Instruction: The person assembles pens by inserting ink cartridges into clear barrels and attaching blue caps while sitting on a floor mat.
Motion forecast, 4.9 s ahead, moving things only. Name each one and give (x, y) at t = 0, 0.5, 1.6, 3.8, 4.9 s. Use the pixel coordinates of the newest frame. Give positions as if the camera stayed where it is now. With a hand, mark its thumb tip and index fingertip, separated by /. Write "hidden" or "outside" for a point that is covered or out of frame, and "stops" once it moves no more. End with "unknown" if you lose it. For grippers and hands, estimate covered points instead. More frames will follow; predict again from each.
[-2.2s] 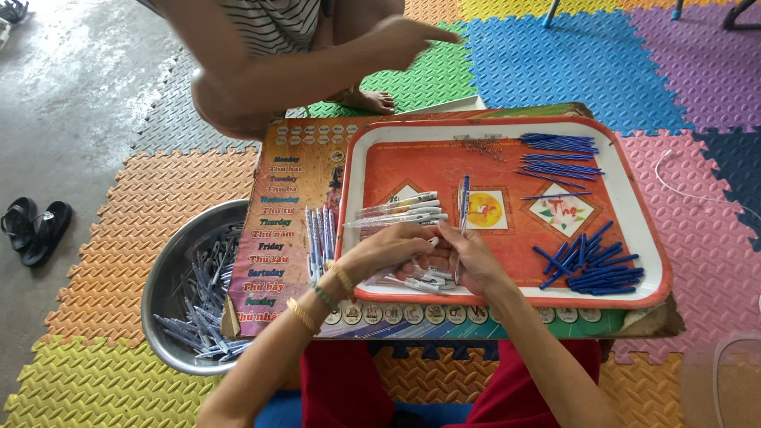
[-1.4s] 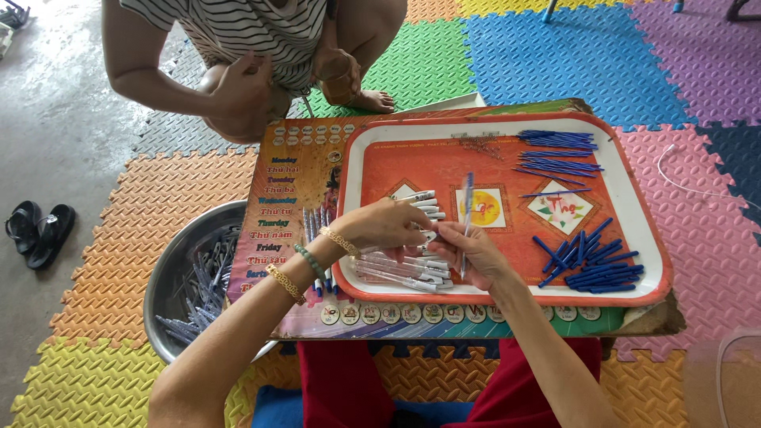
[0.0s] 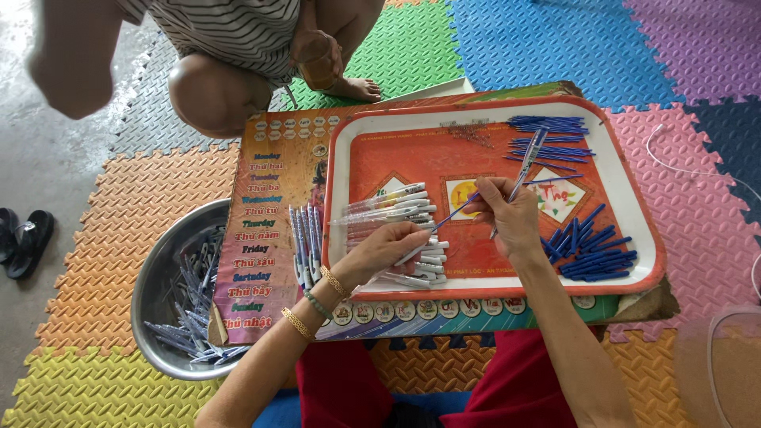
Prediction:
clear pen with blue end cap: (520, 181) (582, 161) (525, 165) outside (671, 246)
clear pen barrel with white top: (404, 254) (397, 224) hidden hidden hidden
thin blue ink cartridge: (464, 207) (511, 173) hidden hidden hidden
bunch of blue ink cartridges: (551, 152) (551, 152) (551, 148) (532, 142) (532, 142)
left hand: (428, 232)/(429, 240) (420, 225)/(419, 220) (466, 159)/(467, 154) (280, 277)/(286, 270) (287, 287)/(287, 283)
right hand: (480, 179)/(480, 183) (540, 153)/(540, 159) (538, 173)/(530, 162) outside (720, 231)/(657, 228)

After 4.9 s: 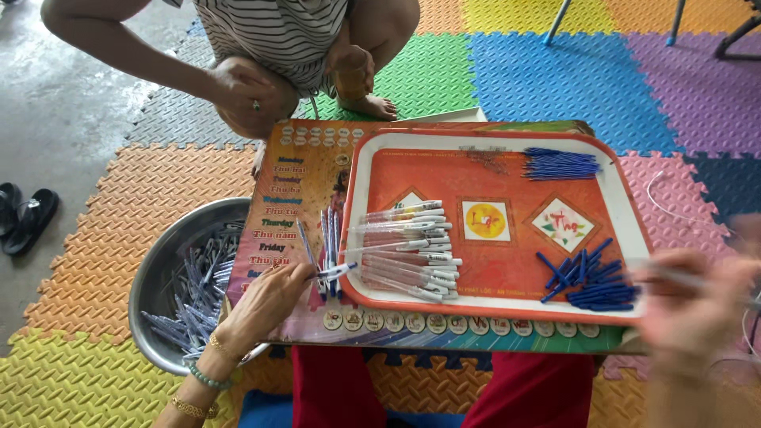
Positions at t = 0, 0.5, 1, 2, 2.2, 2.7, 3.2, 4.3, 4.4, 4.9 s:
clear pen with blue end cap: (684, 279) hidden hidden (518, 256) (512, 255) (510, 258) (507, 255) (479, 283) (460, 317) (491, 204)
clear click pen with white top: (315, 277) (363, 258) (386, 261) (419, 264) stops
left hand: (308, 285)/(309, 281) (361, 278)/(372, 259) (380, 265)/(393, 256) (415, 251)/(435, 240) (420, 248)/(440, 242) (421, 243)/(437, 242) (417, 243)/(435, 242) (422, 248)/(430, 246) (419, 247)/(427, 246) (426, 246)/(440, 242)

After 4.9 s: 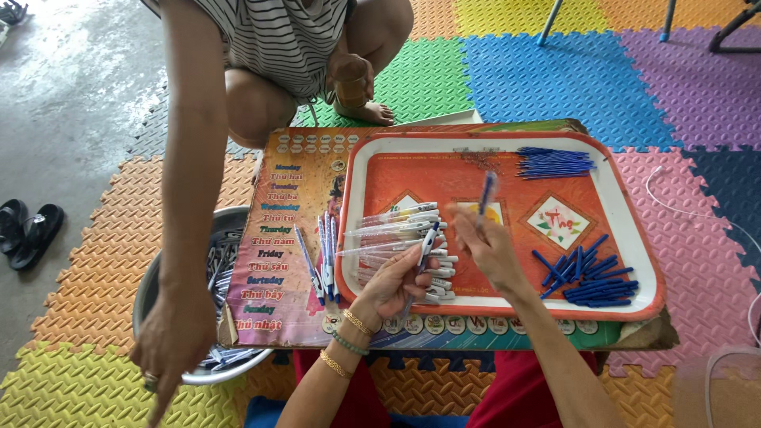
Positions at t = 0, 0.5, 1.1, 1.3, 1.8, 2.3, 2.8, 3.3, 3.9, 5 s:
clear pen with blue end cap: (484, 204) (470, 206) (568, 191) (583, 224) (588, 240) (488, 219) (488, 218) (515, 211) (541, 201) (612, 183)
clear click pen with white top: (420, 266) (421, 270) (410, 278) (400, 289) (392, 285) (423, 250) (430, 232) (425, 234) (399, 229) hidden
thin blue ink cartridge: hidden hidden hidden hidden hidden hidden hidden (476, 223) (473, 219) (550, 186)
left hand: (421, 248)/(435, 244) (423, 254)/(436, 234) (420, 254)/(435, 241) (420, 253)/(435, 247) (420, 251)/(426, 257) (455, 229)/(458, 235) (464, 233)/(456, 225) (447, 245)/(445, 230) (419, 253)/(417, 229) (467, 182)/(467, 174)
right hand: (458, 218)/(447, 213) (442, 221)/(434, 230) (537, 207)/(541, 220) (580, 243)/(590, 249) (588, 252)/(601, 252) (465, 218)/(448, 223) (463, 223)/(451, 221) (488, 208)/(478, 207) (509, 201)/(503, 198) (585, 181)/(605, 168)

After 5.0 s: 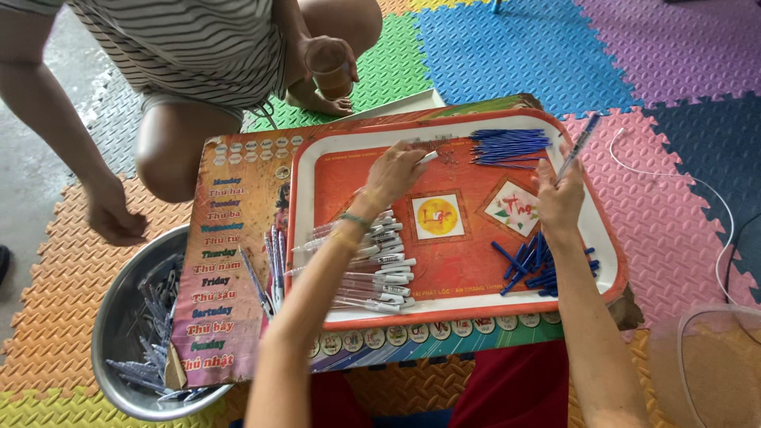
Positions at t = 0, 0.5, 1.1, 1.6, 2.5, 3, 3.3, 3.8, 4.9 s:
clear pen with blue end cap: (570, 158) (534, 168) (523, 175) (526, 258) (495, 304) (461, 310) (461, 314) (464, 324) (444, 280)
clear click pen with white top: hidden hidden hidden (267, 303) (252, 329) (368, 312) (371, 315) (376, 314) (380, 345)
left hand: (426, 171)/(425, 162) (375, 253)/(379, 228) (273, 274)/(278, 263) (268, 313)/(276, 297) (260, 330)/(264, 306) (358, 295)/(387, 284) (364, 299)/(391, 289) (373, 304)/(390, 292) (382, 322)/(397, 292)
right hand: (542, 159)/(561, 143) (515, 169)/(519, 162) (510, 179)/(510, 167) (487, 244)/(463, 243) (437, 285)/(438, 282) (398, 312)/(398, 310) (392, 315)/(398, 309) (392, 317)/(397, 309) (397, 291)/(379, 287)

